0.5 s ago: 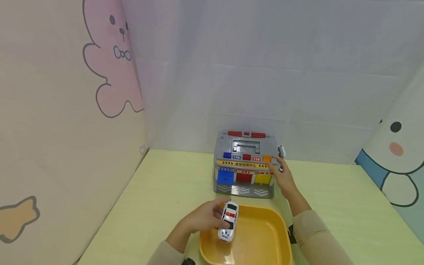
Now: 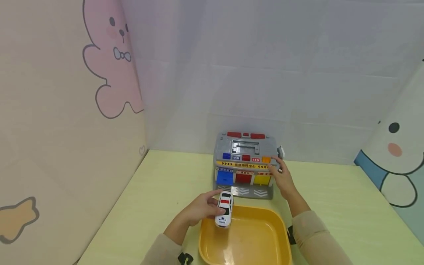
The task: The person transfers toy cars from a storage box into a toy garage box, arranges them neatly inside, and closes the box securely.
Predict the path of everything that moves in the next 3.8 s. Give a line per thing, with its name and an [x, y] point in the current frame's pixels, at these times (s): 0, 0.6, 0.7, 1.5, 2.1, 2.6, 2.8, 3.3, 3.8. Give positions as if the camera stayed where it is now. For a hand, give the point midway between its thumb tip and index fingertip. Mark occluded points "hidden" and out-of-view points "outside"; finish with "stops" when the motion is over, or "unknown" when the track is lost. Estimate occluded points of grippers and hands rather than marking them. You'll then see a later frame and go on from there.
white toy police car: [225, 209] [221, 202] [220, 201] [216, 193] [218, 193] [222, 192] [222, 192] [224, 190] hidden
left hand: [224, 201] [220, 194] [218, 193] [214, 187] [216, 183] [217, 182] stops

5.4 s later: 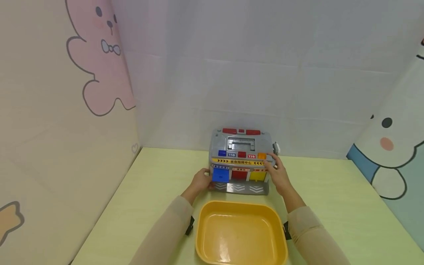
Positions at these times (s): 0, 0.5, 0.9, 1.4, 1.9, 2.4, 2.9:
left hand: [211, 173] [210, 173] [208, 165] [212, 160] [218, 161] [219, 161] unknown

